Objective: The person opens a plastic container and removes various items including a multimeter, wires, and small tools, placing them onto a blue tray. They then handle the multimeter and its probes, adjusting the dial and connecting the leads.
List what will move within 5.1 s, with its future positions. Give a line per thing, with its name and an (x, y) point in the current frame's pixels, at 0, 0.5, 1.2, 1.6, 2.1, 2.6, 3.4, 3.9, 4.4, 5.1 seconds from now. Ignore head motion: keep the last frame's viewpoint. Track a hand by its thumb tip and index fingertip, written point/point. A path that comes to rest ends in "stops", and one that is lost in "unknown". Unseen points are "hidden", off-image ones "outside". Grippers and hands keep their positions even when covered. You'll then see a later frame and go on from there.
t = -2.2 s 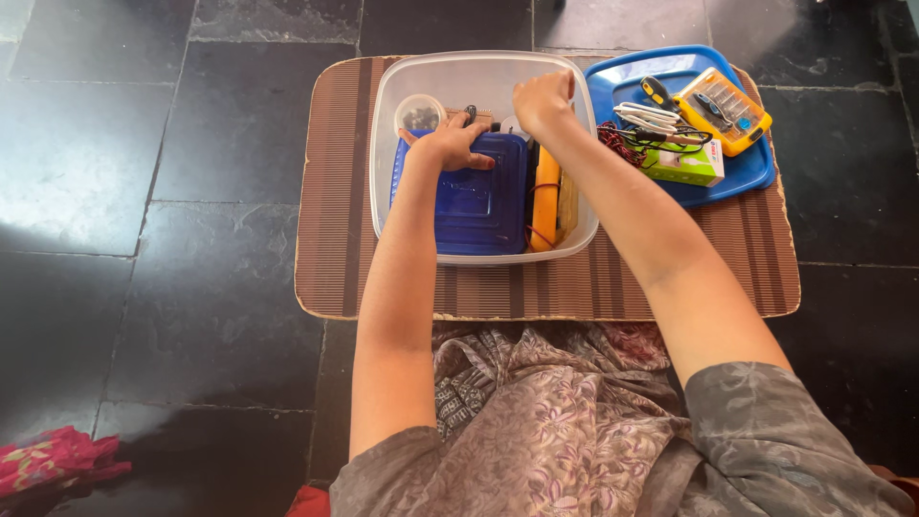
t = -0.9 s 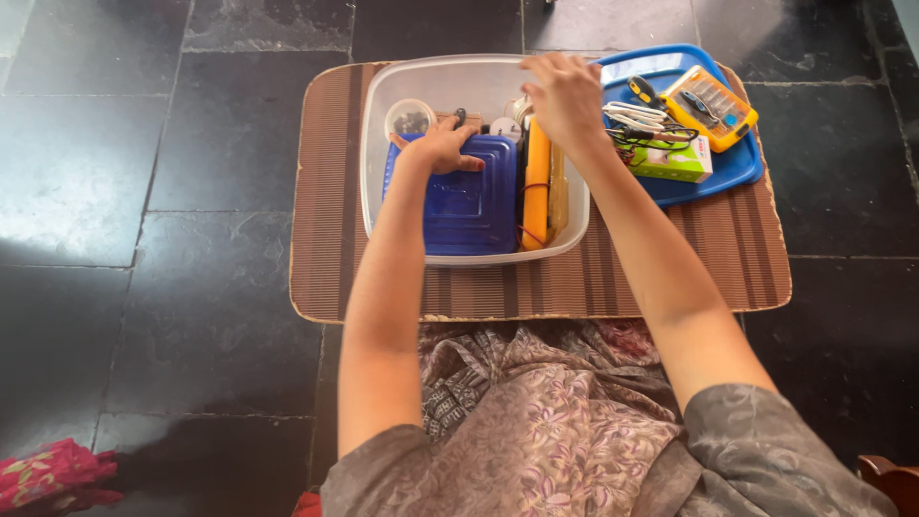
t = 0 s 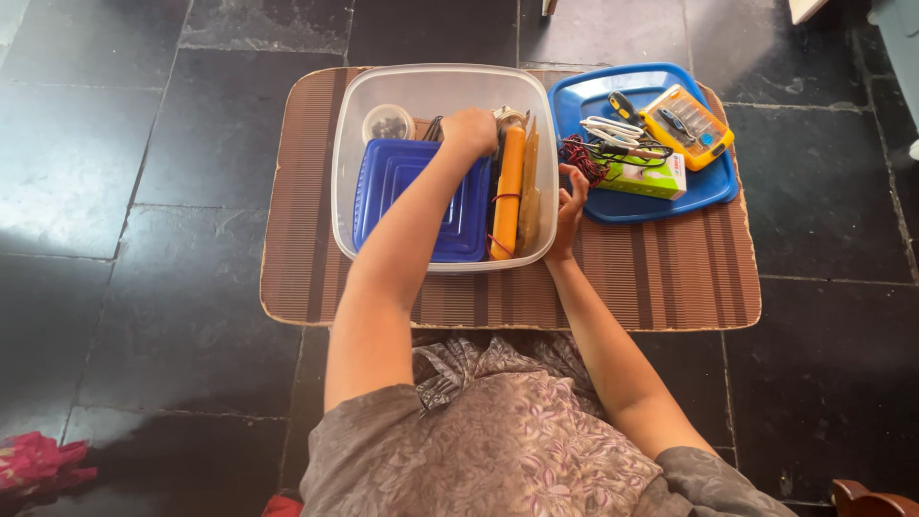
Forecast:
large clear plastic container: (445, 167) (445, 167) (445, 167) (445, 167) (453, 172) (428, 171) (407, 169) stops
small white-capped bottle: (469, 140) (469, 140) (469, 140) (469, 140) (469, 140) (469, 140) (445, 135) (446, 140) (449, 140) (465, 74)
left hand: (483, 138)/(485, 132) (487, 145)/(489, 130) (487, 137)/(486, 121) (488, 137)/(489, 119) (354, 129)/(360, 79) (320, 123)/(334, 79) (427, 148)/(426, 146) (425, 150)/(429, 150) stops
right hand: (541, 192)/(576, 173) (535, 186)/(553, 162) (538, 184)/(558, 158) (557, 165)/(567, 147) (552, 134)/(553, 118) (516, 140)/(510, 131) (462, 132)/(435, 122) (465, 136)/(453, 135) (471, 148)/(446, 139) (490, 86)/(467, 47)

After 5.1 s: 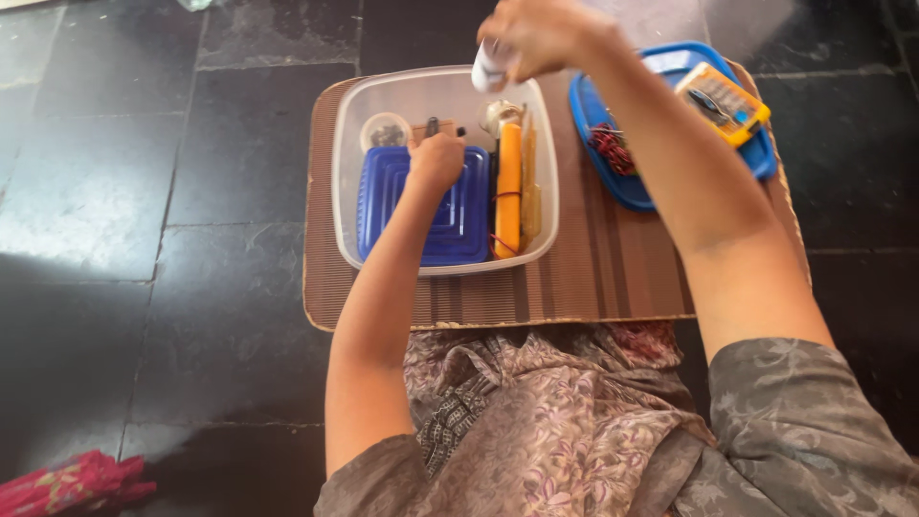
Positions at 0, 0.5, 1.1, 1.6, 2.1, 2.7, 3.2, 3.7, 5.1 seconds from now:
small white-capped bottle: (490, 69) (602, 90) (581, 105) (550, 104) (558, 102) stops
white charger with coiled cable: (501, 115) (501, 115) (501, 115) (501, 115) (467, 130) (519, 32) (569, 137) stops
translucent yellow flat case: (530, 181) (530, 181) (530, 181) (530, 181) (530, 181) (530, 181) (530, 181) (530, 181) (649, 85)
right hand: (515, 80)/(489, 42) (608, 109)/(611, 68) (580, 122)/(582, 84) (547, 102)/(543, 64) (475, 135)/(469, 112) (519, 52)/(523, 22) (563, 146)/(568, 116) (537, 81)/(540, 77) outside/(727, 8)

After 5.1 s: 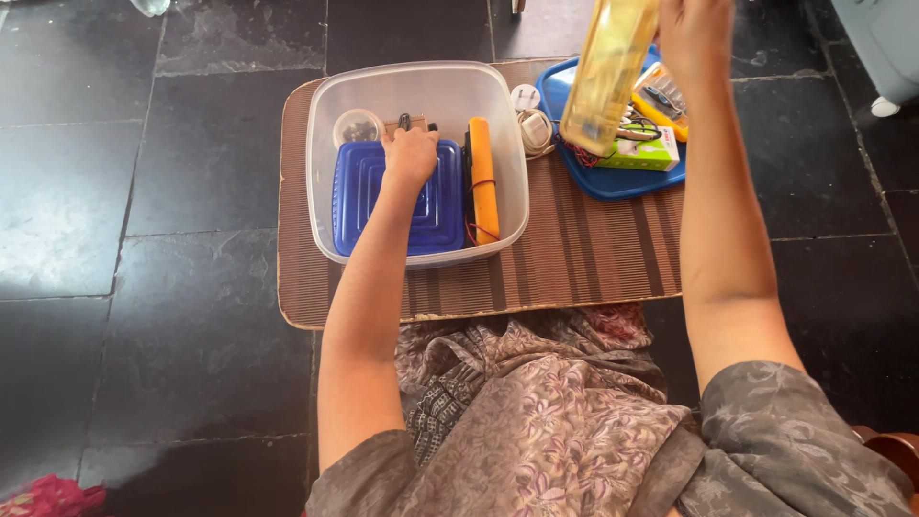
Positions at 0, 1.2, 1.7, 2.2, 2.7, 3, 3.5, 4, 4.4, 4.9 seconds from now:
translucent yellow flat case: (609, 72) (610, 184) stops
orange multimeter with leads: (481, 180) (482, 181) (499, 161) (644, 103) (569, 164) (560, 176) (578, 182) stops
left hand: (425, 145)/(433, 143) (429, 141)/(437, 141) (435, 141)/(444, 138) (433, 143)/(440, 137) (430, 146)/(439, 138) (434, 146)/(444, 137) (548, 74)/(543, 57) (726, 123)/(748, 97) (730, 126)/(747, 102) (659, 127)/(668, 107)
right hand: outside/(676, 7) (457, 152)/(466, 132) (478, 121)/(478, 101) (693, 44)/(701, 32) (584, 118)/(587, 93) (558, 130)/(565, 105) (614, 122)/(611, 101) (756, 133)/(764, 105) (758, 135)/(761, 110) (707, 129)/(705, 115)

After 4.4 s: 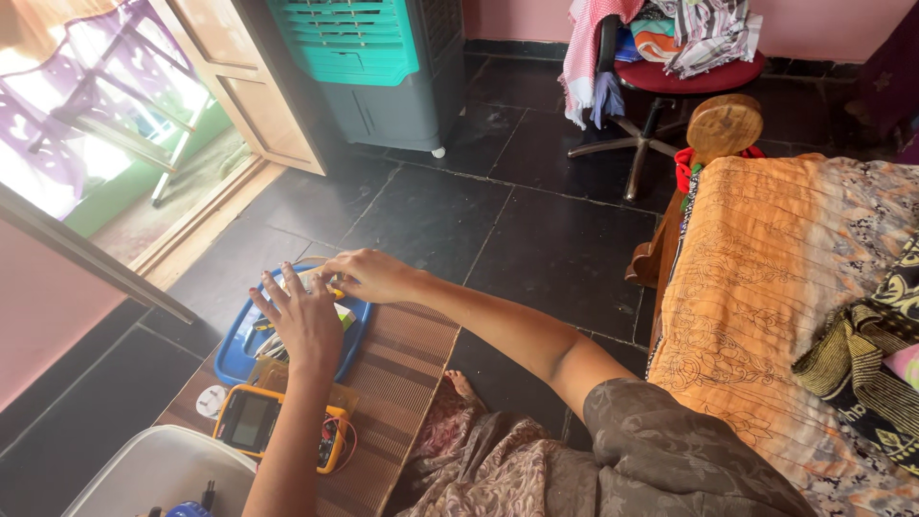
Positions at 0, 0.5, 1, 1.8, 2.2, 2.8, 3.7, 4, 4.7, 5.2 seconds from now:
dark blue lidded box: (188, 511) (188, 511) (188, 511) (188, 511) outside outside outside (129, 513) (425, 349) (404, 358)
left hand: (320, 296)/(313, 277) (297, 330)/(289, 315) (267, 372)/(260, 350) outside outside outside outside outside (382, 384)/(375, 385) (389, 416)/(356, 413)
right hand: (337, 286)/(320, 276) (311, 312)/(301, 307) (290, 351)/(266, 353) (173, 487)/(164, 494) (196, 506)/(179, 497) outside/(182, 485) (184, 502)/(161, 495) (189, 403)/(156, 387) (415, 297)/(399, 294) (386, 310)/(370, 305)

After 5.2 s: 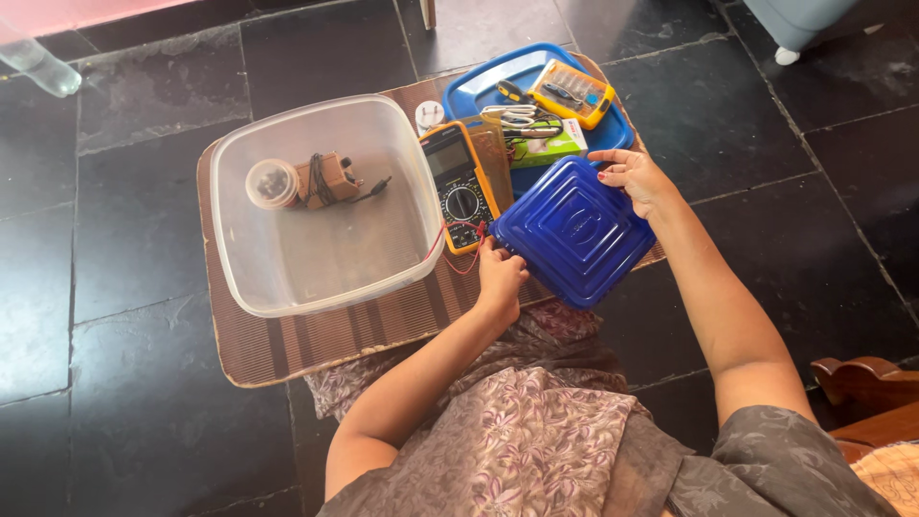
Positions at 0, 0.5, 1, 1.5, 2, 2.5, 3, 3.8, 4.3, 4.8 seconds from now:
dark blue lidded box: (577, 231) (552, 227) (547, 228) (537, 218) stops
small round clear tub: (271, 184) (271, 184) (271, 184) (271, 184) (276, 199) (302, 197) (451, 156) (609, 158) (598, 106) (478, 67)
left hand: (522, 260)/(499, 231) (512, 282)/(496, 251) (485, 311)/(503, 293) (270, 193)/(266, 157) (288, 232)/(285, 172) (313, 225)/(292, 175) (473, 175)/(449, 75) (421, 157)/(419, 134) (379, 176)/(379, 164) (376, 182)/(376, 174)
right hand: (599, 176)/(589, 158) (564, 168)/(556, 147) (521, 170)/(503, 161) (405, 184)/(394, 172) (410, 212)/(397, 199) (418, 217)/(408, 207) (478, 166)/(457, 146) (609, 154)/(612, 148) (600, 103)/(600, 96) (480, 62)/(479, 50)

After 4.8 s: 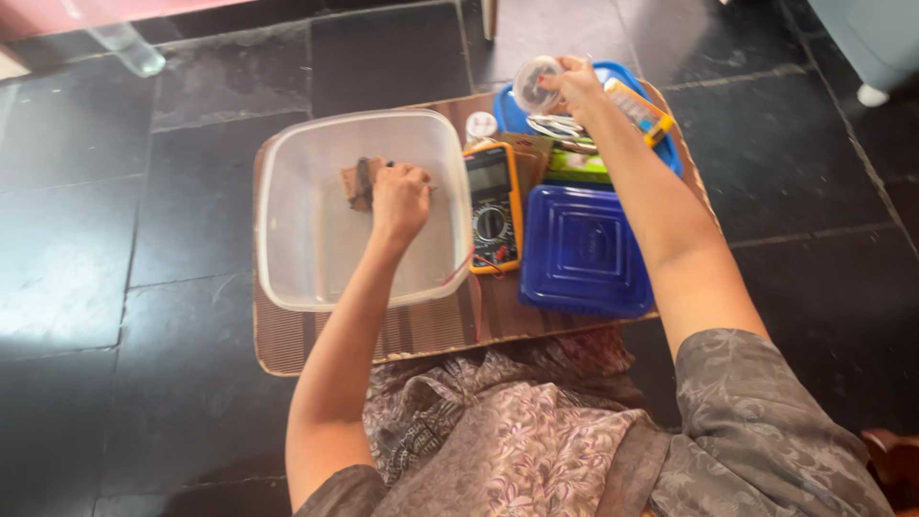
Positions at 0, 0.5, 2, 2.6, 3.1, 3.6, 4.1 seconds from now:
large clear plastic container: (365, 210) (365, 210) (365, 195) (329, 203) stops
small round clear tub: (538, 85) (509, 110) (503, 103) stops
brown adapter with black cord: (363, 182) (363, 182) (359, 184) (393, 152) (420, 127) (427, 146) (425, 153)
left hand: (427, 189)/(427, 182) (422, 186)/(424, 179) (262, 228)/(270, 204) (235, 249)/(238, 228) (239, 251)/(236, 232) (247, 239)/(233, 232) (271, 236)/(253, 226)
right hand: (540, 80)/(541, 67) (510, 103)/(509, 100) (382, 192)/(343, 174) unknown

